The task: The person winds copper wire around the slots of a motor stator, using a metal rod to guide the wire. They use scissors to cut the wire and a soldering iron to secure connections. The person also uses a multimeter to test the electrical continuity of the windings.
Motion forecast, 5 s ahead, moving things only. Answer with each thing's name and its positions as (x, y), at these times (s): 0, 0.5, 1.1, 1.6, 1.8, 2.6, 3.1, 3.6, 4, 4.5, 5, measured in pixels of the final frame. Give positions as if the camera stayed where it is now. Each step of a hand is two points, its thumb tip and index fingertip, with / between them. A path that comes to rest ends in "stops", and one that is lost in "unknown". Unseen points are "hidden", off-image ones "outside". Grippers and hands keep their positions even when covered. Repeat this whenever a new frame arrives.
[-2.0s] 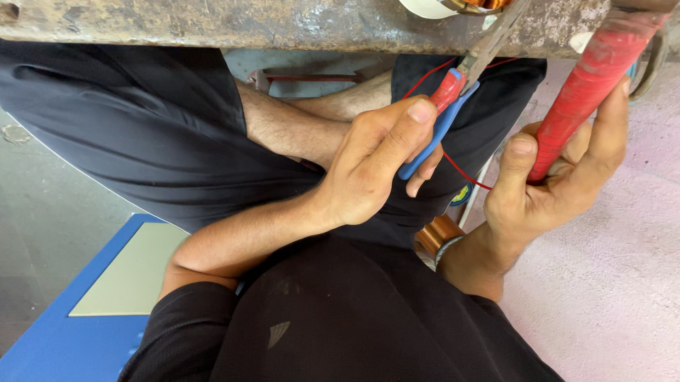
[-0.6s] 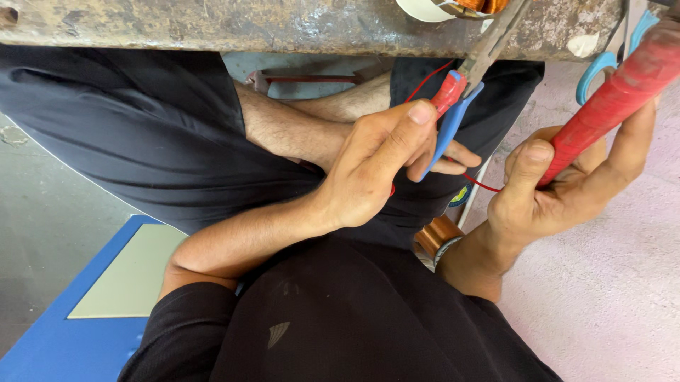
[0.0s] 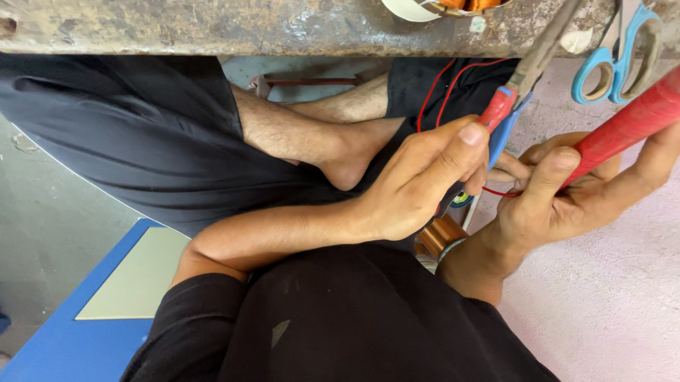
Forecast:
pliers with red and blue handles: (514, 93) (536, 66) (548, 58) (549, 54) (549, 53) (553, 49) (549, 48) (546, 51) stops
red-handled soldering tool: (627, 125) (652, 122) (661, 121) (658, 120) (657, 121) (661, 119) (648, 93) (629, 56) stops
left hand: (470, 132)/(490, 174) (483, 105)/(479, 164) (497, 93)/(491, 158) (499, 90)/(495, 160) (492, 96)/(494, 162) (500, 86)/(503, 150) (497, 85)/(492, 154) (494, 87)/(488, 156) (495, 89)/(487, 157) (492, 92)/(486, 159) (501, 89)/(493, 160)
right hand: (568, 144)/(663, 130) (587, 150)/(679, 134) (588, 154)/(679, 134) (586, 156)/(679, 133) (584, 157)/(678, 135) (589, 154)/outside (580, 127)/outside (568, 98)/(674, 57) (565, 111)/(673, 58) (571, 98)/(676, 55) (568, 109)/(676, 54)

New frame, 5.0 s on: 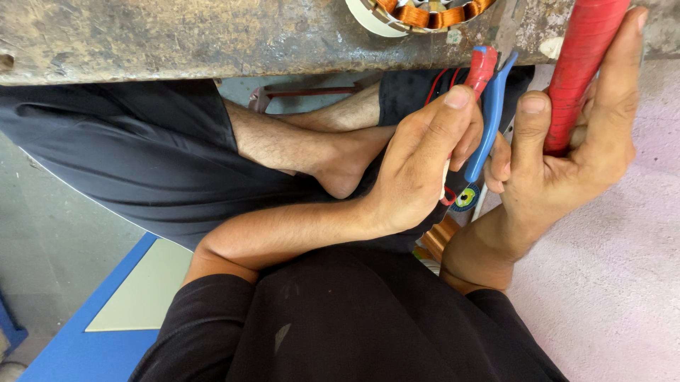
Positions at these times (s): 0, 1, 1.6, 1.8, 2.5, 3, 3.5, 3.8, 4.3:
pliers with red and blue handles: (494, 59) (530, 160) (280, 60) outside outside outside outside outside outside
red-handled soldering tool: (582, 55) (641, 156) (628, 153) (659, 34) outside outside outside outside outside
copper-wound motor stator: (425, 10) (425, 10) (425, 10) (425, 10) (425, 10) outside outside outside outside
left hand: (452, 95)/(458, 162) (495, 205)/(478, 202) (323, 125)/(331, 127) outside outside/(327, 2) outside outside outside outside
right hand: (531, 108)/(626, 50) (615, 177)/(590, 154) (482, 135)/(538, 139) (442, 34)/(579, 2) outside (469, 8)/outside outside (672, 8)/outside (451, 25)/outside

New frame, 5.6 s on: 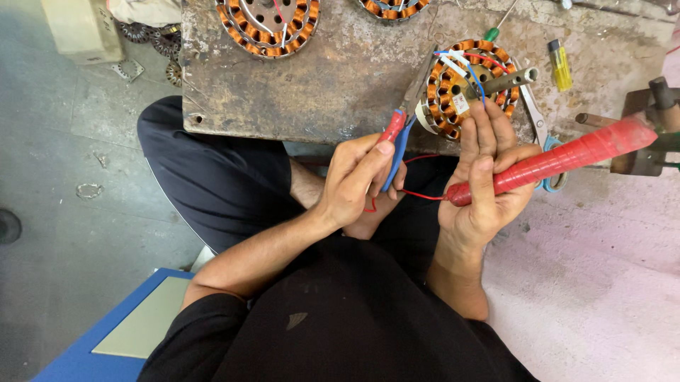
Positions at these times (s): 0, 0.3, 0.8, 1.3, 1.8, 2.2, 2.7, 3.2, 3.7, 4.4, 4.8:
red-handled soldering tool: (558, 160) (559, 160) (562, 160) (562, 162) (563, 163) (552, 161) (554, 159) (567, 172) (521, 178) stops
copper-wound motor stator: (473, 89) (474, 89) (475, 89) (475, 89) (477, 90) (474, 89) (476, 89) (473, 111) stops
left hand: (384, 142)/(384, 177) (384, 142)/(385, 176) (391, 144)/(403, 168) (389, 143)/(408, 160) (389, 143)/(395, 173) (385, 139)/(403, 162) (392, 140)/(400, 169) (378, 133)/(377, 164) (390, 124)/(382, 159) stops
right hand: (484, 156)/(497, 160) (485, 155)/(497, 162) (485, 155)/(498, 160) (488, 156)/(499, 160) (487, 158)/(499, 162) (479, 155)/(493, 162) (482, 152)/(495, 159) (535, 192)/(567, 174) (509, 203)/(534, 182) stops

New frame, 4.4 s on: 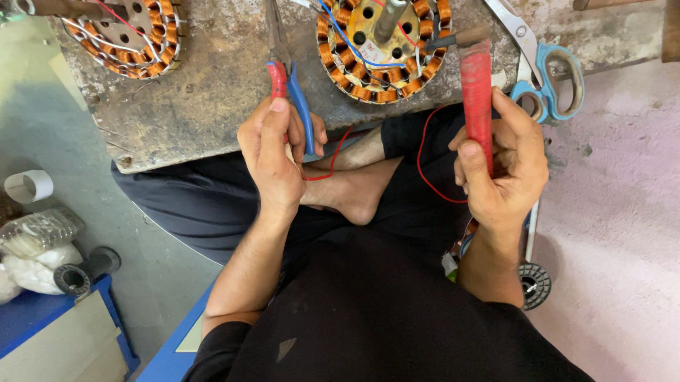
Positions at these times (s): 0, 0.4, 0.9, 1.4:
right hand: (466, 141)/(497, 101) (471, 141)/(503, 103) (465, 147)/(511, 109) (454, 145)/(494, 103)

